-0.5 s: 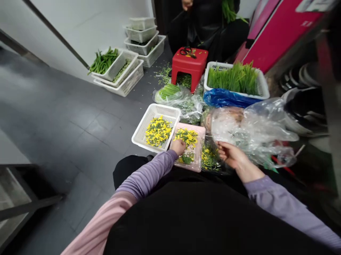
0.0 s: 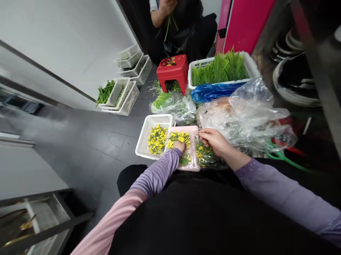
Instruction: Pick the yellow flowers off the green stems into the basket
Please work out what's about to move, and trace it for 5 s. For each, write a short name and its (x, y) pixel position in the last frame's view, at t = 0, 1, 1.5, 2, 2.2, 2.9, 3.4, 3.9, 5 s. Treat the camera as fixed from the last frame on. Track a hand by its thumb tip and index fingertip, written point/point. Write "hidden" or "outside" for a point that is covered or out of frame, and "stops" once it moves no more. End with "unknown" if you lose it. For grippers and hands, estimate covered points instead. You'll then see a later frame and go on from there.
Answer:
handful of yellow flowers: hidden (190, 144) (190, 144) (188, 144) (189, 145) (189, 146) (189, 145) (199, 137) (189, 149)
left hand: (185, 142)/(186, 144) (188, 151)/(187, 155) (187, 151)/(186, 154) (186, 151)/(185, 153) (185, 151)/(185, 154) (185, 152)/(184, 155) (186, 155)/(186, 161) (189, 150)/(188, 149) (184, 152)/(182, 151)
right hand: (198, 134)/(198, 135) (185, 146)/(186, 144) (184, 148)/(185, 143) (186, 150)/(185, 146) (186, 150)/(185, 147) (187, 148)/(187, 148) (187, 146)/(190, 146) (196, 139)/(196, 138) (186, 154)/(185, 152)

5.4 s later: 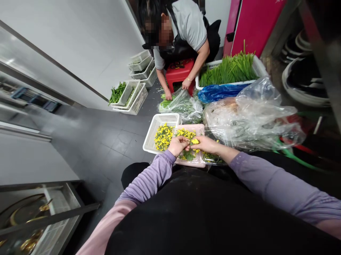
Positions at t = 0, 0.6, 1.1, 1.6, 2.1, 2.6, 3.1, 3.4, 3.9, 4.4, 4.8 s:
handful of yellow flowers: (196, 141) (212, 131) (209, 132) (202, 138) (201, 138) (208, 136) (208, 137) (204, 139) (200, 139) stops
left hand: (192, 142)/(190, 142) (190, 147)/(191, 146) (192, 144)/(192, 142) (188, 139)/(184, 143) (195, 133)/(193, 142) (191, 147)/(193, 145) (191, 146)/(194, 145) (192, 140)/(190, 139) (186, 138)/(187, 138) (192, 142)/(191, 144) (192, 145)/(192, 146)
right hand: (191, 147)/(192, 146) (208, 124)/(208, 124) (204, 127)/(204, 126) (193, 141)/(194, 138) (194, 140)/(195, 137) (203, 131)/(204, 129) (203, 133)/(204, 131) (196, 138)/(199, 135) (192, 139)/(193, 135) (193, 138)/(194, 134) (193, 140)/(195, 138)

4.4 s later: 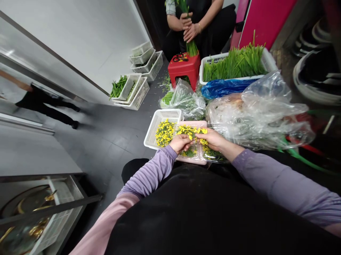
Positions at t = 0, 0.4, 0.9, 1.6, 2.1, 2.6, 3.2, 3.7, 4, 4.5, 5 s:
handful of yellow flowers: (203, 137) (202, 137) (199, 136) (198, 138) (205, 138) (205, 138) (210, 137) (213, 130) (212, 135) (198, 139) (200, 136)
yellow flower sprig: hidden hidden hidden hidden hidden hidden hidden hidden (194, 143) (186, 138) (182, 137)
left hand: (194, 139)/(192, 142) (193, 142)/(193, 143) (194, 143)/(192, 148) (191, 147)/(192, 149) (190, 155)/(190, 154) (191, 147)/(190, 151) (195, 142)/(195, 145) unknown
right hand: (195, 136)/(196, 131) (195, 137)/(197, 135) (194, 140)/(192, 135) (195, 142)/(193, 139) (200, 134)/(201, 134) (197, 138)/(199, 137) (203, 130)/(207, 131) (209, 125)/(211, 125) (205, 129)/(207, 129) (191, 138)/(192, 136) (193, 136)/(192, 134)

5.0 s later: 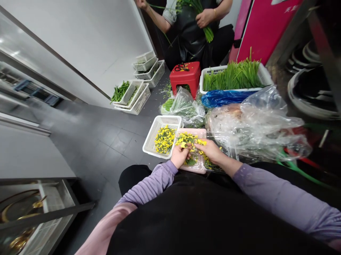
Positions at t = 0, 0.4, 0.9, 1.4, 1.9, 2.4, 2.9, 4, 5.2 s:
handful of yellow flowers: (201, 145) (200, 147) (201, 147) (199, 148) (199, 148) (199, 153) (204, 150) (200, 154) (200, 155)
yellow flower sprig: (183, 145) (185, 145) (179, 143) (188, 147) (187, 152) (184, 144) (186, 151) (190, 152) (192, 153)
left hand: (189, 148)/(191, 147) (193, 144)/(191, 145) (188, 143)/(187, 143) (195, 150)/(194, 151) (193, 150)/(190, 151) (194, 145)/(192, 145) (191, 147)/(189, 147) (193, 148)/(193, 150) (197, 161)/(197, 156)
right hand: (195, 145)/(193, 142) (194, 149)/(193, 148) (194, 149)/(193, 146) (195, 151)/(198, 150) (194, 152)/(197, 152) (194, 153)/(191, 152) (199, 152)/(200, 150) (194, 153)/(194, 153) (194, 155)/(192, 152)

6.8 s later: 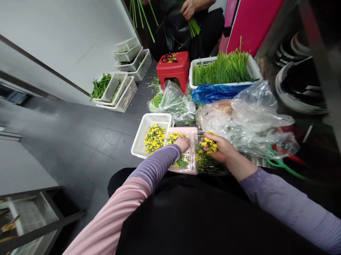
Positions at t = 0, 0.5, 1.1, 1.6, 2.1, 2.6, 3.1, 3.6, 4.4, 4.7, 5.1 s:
handful of yellow flowers: (209, 145) (205, 146) (191, 151) (192, 148) (192, 151) (194, 152) (191, 157) (193, 163) (196, 178) (212, 154) (209, 151)
yellow flower sprig: hidden (178, 140) (180, 148) (182, 149) (184, 148) (184, 149) (183, 156) (180, 160) (184, 174) hidden hidden
left hand: (188, 144)/(188, 143) (180, 141)/(179, 139) (184, 154)/(183, 150) (183, 154)/(182, 150) (185, 158)/(185, 158) (186, 157)/(184, 156) (184, 162)/(180, 163) unknown
right hand: (204, 135)/(206, 136) (199, 139)/(200, 138) (186, 155)/(183, 148) (189, 153)/(189, 149) (189, 158)/(187, 152) (190, 160)/(189, 153) (190, 160)/(188, 157) (188, 168)/(183, 162) (189, 179)/(188, 173) (206, 148)/(204, 145) (203, 140)/(204, 142)

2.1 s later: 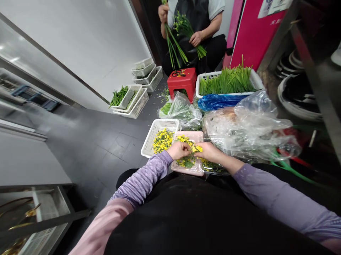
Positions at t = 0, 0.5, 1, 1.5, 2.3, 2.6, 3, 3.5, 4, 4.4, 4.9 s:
handful of yellow flowers: (197, 149) (199, 149) (196, 154) (198, 157) (200, 171) (214, 149) (212, 147) (200, 155) (201, 160) (208, 146) (207, 148)
yellow flower sprig: (190, 145) (190, 146) (189, 152) (186, 154) (189, 168) hidden hidden hidden hidden hidden hidden
left hand: (191, 153)/(191, 153) (191, 151)/(190, 152) (189, 157)/(186, 158) unknown
right hand: (194, 155)/(193, 149) (195, 155)/(194, 150) (195, 156)/(194, 154) (193, 161)/(189, 157) (194, 172)/(193, 167) (210, 144)/(207, 142) (207, 137)/(207, 139) (194, 156)/(193, 154) (196, 161)/(195, 159) (204, 140)/(204, 140) (203, 142)/(202, 140)

